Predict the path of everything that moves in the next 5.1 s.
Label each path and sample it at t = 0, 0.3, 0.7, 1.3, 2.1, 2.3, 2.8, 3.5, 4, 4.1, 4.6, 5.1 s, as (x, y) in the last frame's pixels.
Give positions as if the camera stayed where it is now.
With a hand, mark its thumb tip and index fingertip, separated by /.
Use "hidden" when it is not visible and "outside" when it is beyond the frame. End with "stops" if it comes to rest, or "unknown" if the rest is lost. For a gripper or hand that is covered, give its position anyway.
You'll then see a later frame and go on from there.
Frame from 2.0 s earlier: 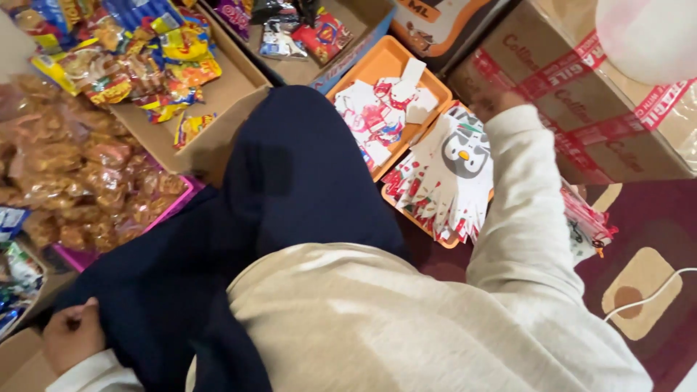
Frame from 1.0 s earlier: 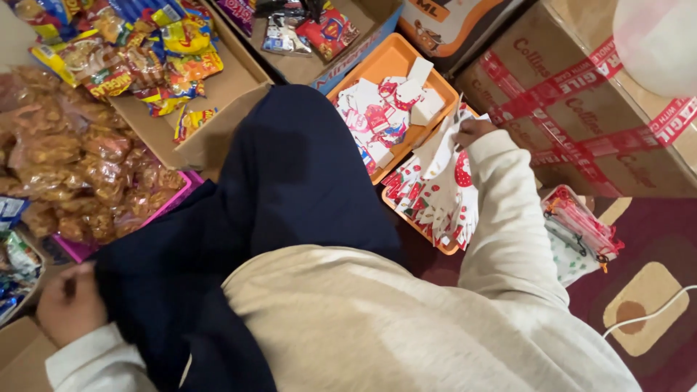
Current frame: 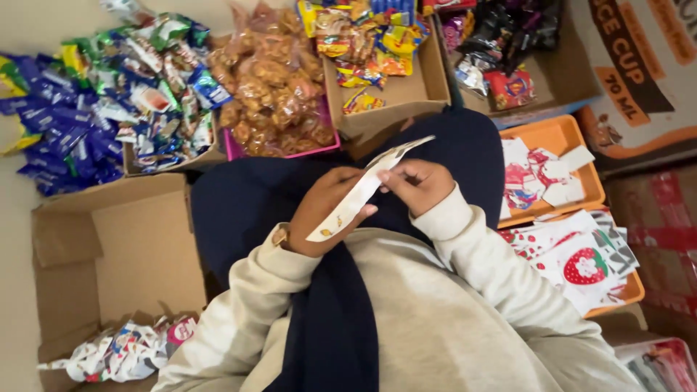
white paper bag with penguin print: (362, 191) (340, 187) (330, 208) (345, 216) (340, 188) (337, 188) (334, 207) (329, 224) (329, 216) (329, 219) (285, 209) (269, 206)
clear packet of brown snacks: (314, 133) (314, 133) (314, 133) (314, 133) (314, 133) (314, 133) (314, 133) (314, 133) (314, 133) (314, 133) (314, 133) (327, 149)
left hand: (371, 210)/(371, 175) (347, 191)/(342, 197) (339, 202)/(325, 207) (326, 199)/(337, 188) (309, 203)/(320, 200) (313, 208)/(323, 200) (309, 202)/(309, 193) (311, 198)/(308, 195) (313, 204)/(326, 193) (312, 207)/(325, 190) (261, 207)/(275, 186) (244, 205)/(258, 182)
right hand: (382, 178)/(386, 183) (348, 212)/(357, 199) (347, 202)/(352, 204) (354, 200)/(350, 182) (364, 189)/(372, 179) (356, 202)/(354, 197) (356, 199)/(354, 194) (352, 211)/(346, 206) (354, 225)/(345, 218) (360, 232)/(340, 226) (354, 163)/(333, 142) (331, 158)/(331, 152)

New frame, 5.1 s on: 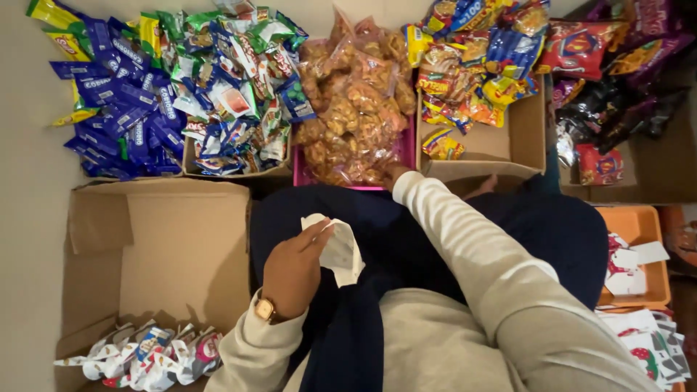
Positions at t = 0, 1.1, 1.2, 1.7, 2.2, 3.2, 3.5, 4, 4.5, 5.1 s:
white paper bag with penguin print: (340, 249) (337, 253) (338, 255) (345, 271) (348, 288) (344, 305) (347, 300) (349, 295) (342, 294) (339, 260)
clear packet of brown snacks: (378, 170) (385, 171) (383, 170) (389, 209) (357, 277) (338, 294) (341, 294) (339, 291) (330, 281) (324, 260)
left hand: (312, 242)/(334, 221) (311, 240)/(335, 221) (312, 241)/(336, 223) (320, 255)/(343, 238) (319, 269)/(343, 247) (324, 286)/(347, 265) (326, 292)/(346, 269) (323, 282)/(346, 275) (306, 280)/(329, 265) (272, 211)/(264, 190)
right hand: (379, 179)/(380, 172) (406, 148)/(397, 159) (395, 157)/(389, 158) (393, 226)/(385, 187) (363, 288)/(352, 261) (359, 293)/(347, 289) (361, 290)/(351, 281) (351, 291)/(349, 288) (353, 290)/(327, 287) (350, 273)/(333, 259)

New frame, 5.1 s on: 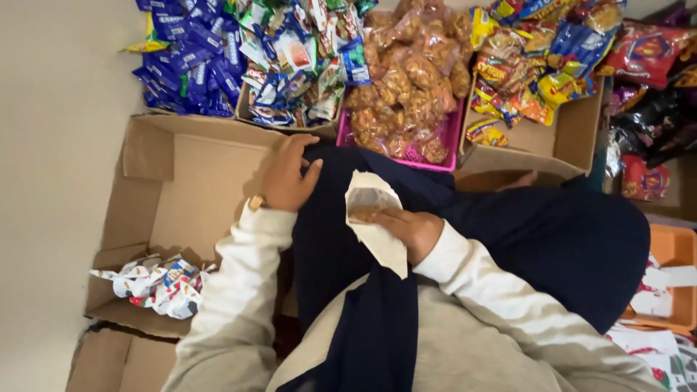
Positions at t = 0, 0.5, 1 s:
small blue and white snack packet: hidden (301, 86) (302, 101)
left hand: (318, 164)/(316, 141) (318, 103)/(294, 68) (305, 102)/(298, 81)
right hand: (384, 235)/(370, 218) (382, 218)/(366, 205) (385, 222)/(368, 204)

